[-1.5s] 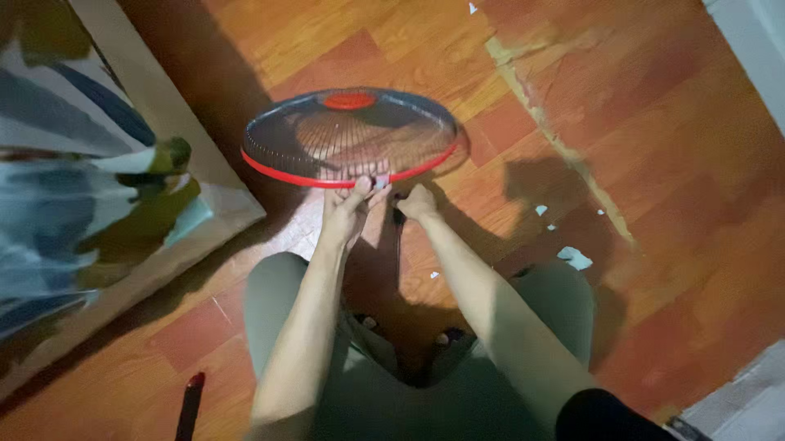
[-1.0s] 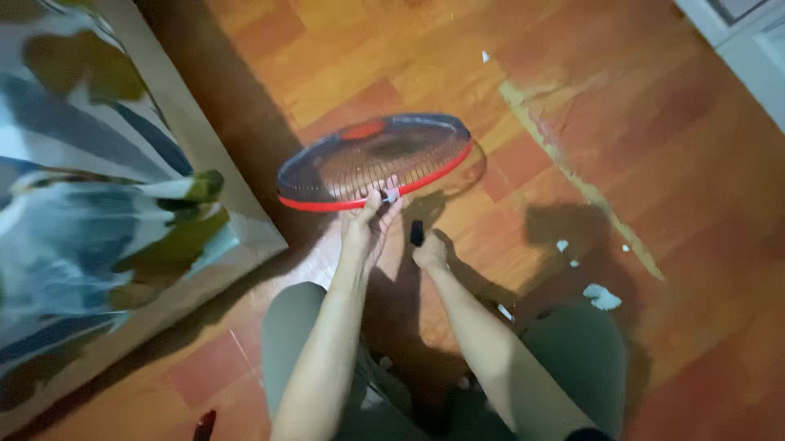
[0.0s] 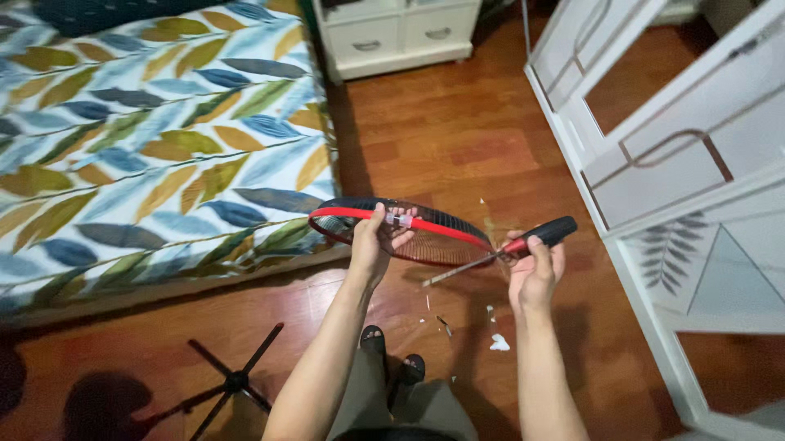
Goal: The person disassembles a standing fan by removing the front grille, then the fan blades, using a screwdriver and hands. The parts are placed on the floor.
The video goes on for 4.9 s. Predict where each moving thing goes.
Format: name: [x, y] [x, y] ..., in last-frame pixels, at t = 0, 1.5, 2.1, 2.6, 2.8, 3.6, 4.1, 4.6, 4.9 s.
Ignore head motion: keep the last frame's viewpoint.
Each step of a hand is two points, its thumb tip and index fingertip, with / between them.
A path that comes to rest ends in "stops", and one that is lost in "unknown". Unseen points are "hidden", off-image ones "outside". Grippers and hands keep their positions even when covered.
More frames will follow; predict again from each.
wire front fan grille with red hub: [405, 230] [396, 259] [437, 255] [434, 258] [423, 262] [444, 225] [431, 231] [425, 238] [429, 239]
red plastic grille rim ring: [411, 222] [344, 250] [373, 227] [343, 223] [357, 218] [419, 176] [422, 175] [435, 193] [430, 200]
black and red screwdriver: [515, 247] [494, 290] [528, 311] [529, 348] [516, 341] [497, 258] [461, 268] [446, 272] [448, 283]
left hand: [378, 205]/[398, 213] [392, 250]/[408, 255] [436, 237]/[450, 245] [445, 240]/[457, 249] [447, 234]/[457, 246] [453, 191]/[461, 196] [423, 227]/[422, 230] [407, 246]/[412, 246] [406, 257]/[408, 257]
right hand: [532, 239]/[539, 230] [478, 269]/[489, 250] [512, 292]/[527, 279] [531, 318]/[527, 322] [526, 302]/[509, 310] [512, 231]/[510, 235] [473, 247]/[472, 249] [451, 256]/[449, 257] [445, 264]/[447, 268]

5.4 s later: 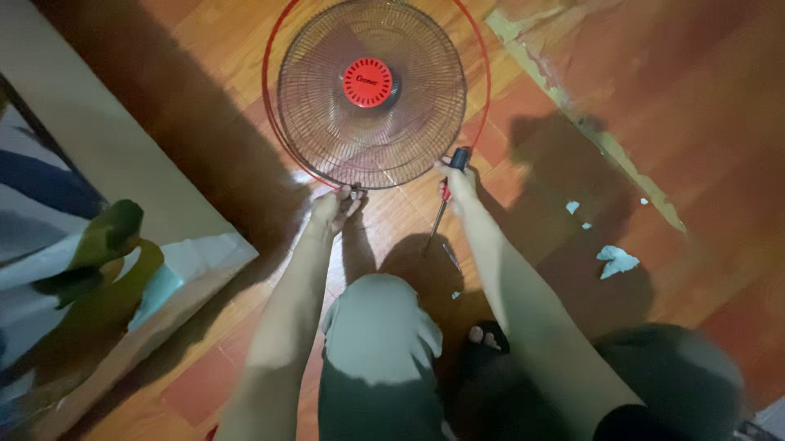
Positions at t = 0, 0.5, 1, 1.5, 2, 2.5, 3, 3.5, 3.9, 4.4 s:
red plastic grille rim ring: [266, 80] [269, 61] [274, 28] [259, 80] stops
black and red screwdriver: [450, 184] [465, 199] [472, 174] [459, 168] [444, 166] stops
left hand: [346, 188]/[350, 188] [366, 174]/[368, 178] [412, 173]/[406, 186] [425, 173]/[424, 182] [369, 177]/[378, 189] outside unknown
right hand: [438, 167]/[442, 160] [478, 183]/[477, 184] [494, 162]/[503, 164] [484, 160]/[496, 169] [444, 173]/[442, 178] outside unknown

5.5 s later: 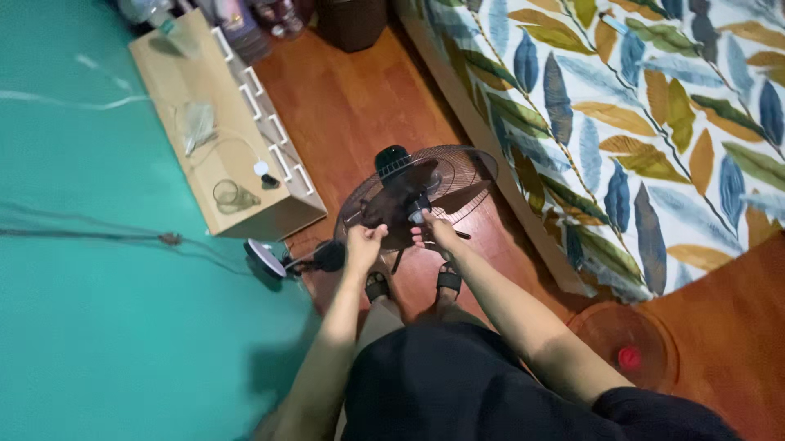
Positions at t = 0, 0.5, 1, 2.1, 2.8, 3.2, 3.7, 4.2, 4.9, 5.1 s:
dark fan blades: [408, 206] [414, 194] [416, 192] [413, 194] [412, 192] stops
pale blade lock cap: [418, 216] [423, 203] [426, 203] [421, 205] stops
left hand: [383, 228]/[379, 232] [389, 214]/[390, 218] [388, 213]/[390, 215] [385, 215]/[390, 217] [384, 215]/[389, 217] [400, 228]/[398, 234] [406, 186]/[402, 190] stops
right hand: [425, 211]/[415, 223] [435, 199]/[416, 212] [434, 197]/[415, 209] [432, 197]/[417, 210] [429, 196]/[415, 209] [422, 198]/[422, 210] [416, 204]/[423, 211] [422, 198]/[418, 207] stops

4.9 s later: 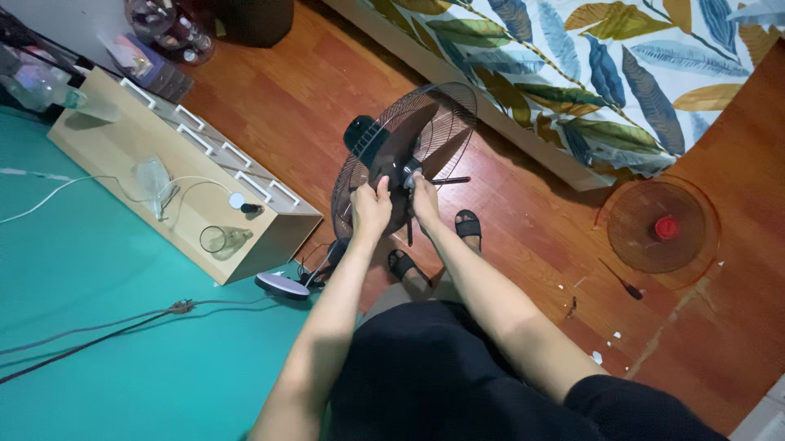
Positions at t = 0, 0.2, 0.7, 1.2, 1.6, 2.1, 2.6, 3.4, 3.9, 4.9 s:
dark fan blades: [400, 168] [399, 170] [401, 177] [404, 182] [412, 183] [418, 179] [418, 175] [414, 178] stops
pale blade lock cap: [412, 178] [413, 180] [416, 184] [420, 186] stops
left hand: [387, 177]/[385, 187] [385, 179]/[386, 185] [383, 191]/[386, 197] [392, 224]/[398, 241] [404, 210]/[399, 195] [407, 190]/[404, 194] [401, 189]/[396, 198] [396, 196]/[392, 207] [402, 209]/[411, 213] [397, 185]/[392, 193]
right hand: [419, 174]/[409, 189] [418, 174]/[410, 190] [427, 176]/[419, 196] [426, 180]/[421, 195] [430, 180]/[426, 194] [426, 190]/[436, 191] [426, 189]/[437, 186] [433, 177]/[428, 198] [429, 179]/[426, 195] [420, 192]/[431, 186]

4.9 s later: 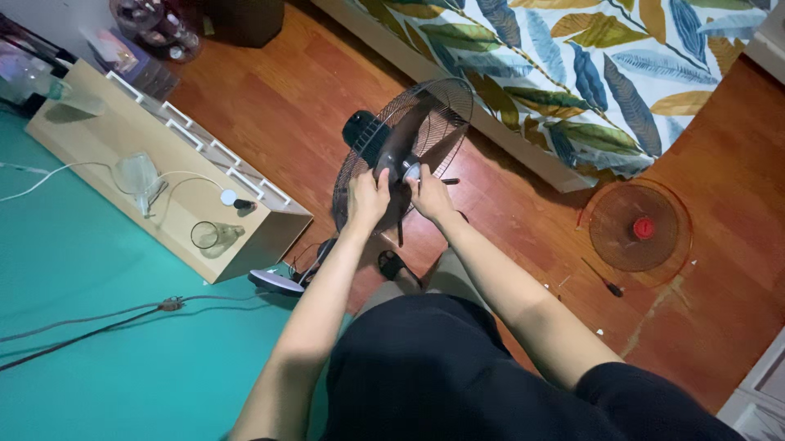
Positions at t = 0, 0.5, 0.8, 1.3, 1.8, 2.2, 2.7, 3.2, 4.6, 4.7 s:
left hand: [387, 168]/[382, 177] [386, 172]/[382, 180] [385, 174]/[380, 183] [404, 218]/[406, 234] [394, 165]/[385, 151] [390, 166]/[390, 172] [388, 176]/[387, 187] [383, 190]/[390, 212] [389, 181]/[385, 194] [388, 183]/[385, 197]
right hand: [409, 178]/[420, 172] [411, 176]/[417, 178] [419, 168]/[415, 185] [415, 173]/[416, 180] [412, 178]/[423, 170] [411, 179]/[423, 171] [416, 172]/[419, 181] [420, 174]/[414, 186] [416, 173]/[423, 175] [421, 170]/[415, 188]

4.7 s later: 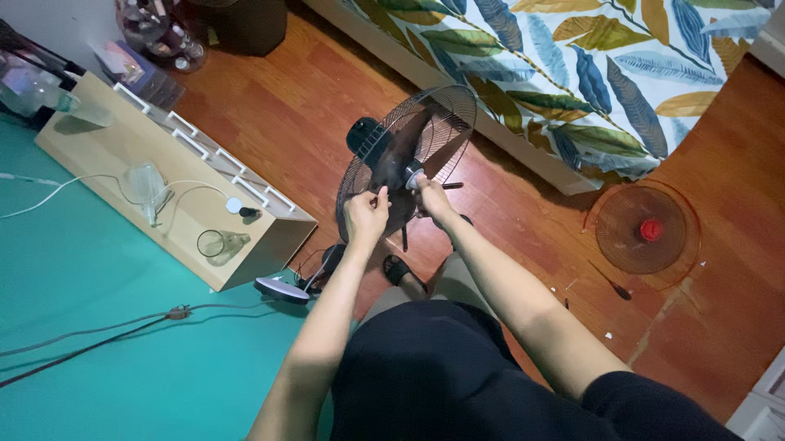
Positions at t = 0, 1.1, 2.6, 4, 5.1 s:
left hand: [386, 187]/[383, 201] [390, 179]/[378, 167] [398, 206]/[410, 223] [377, 197]/[375, 197] [386, 174]/[380, 175]

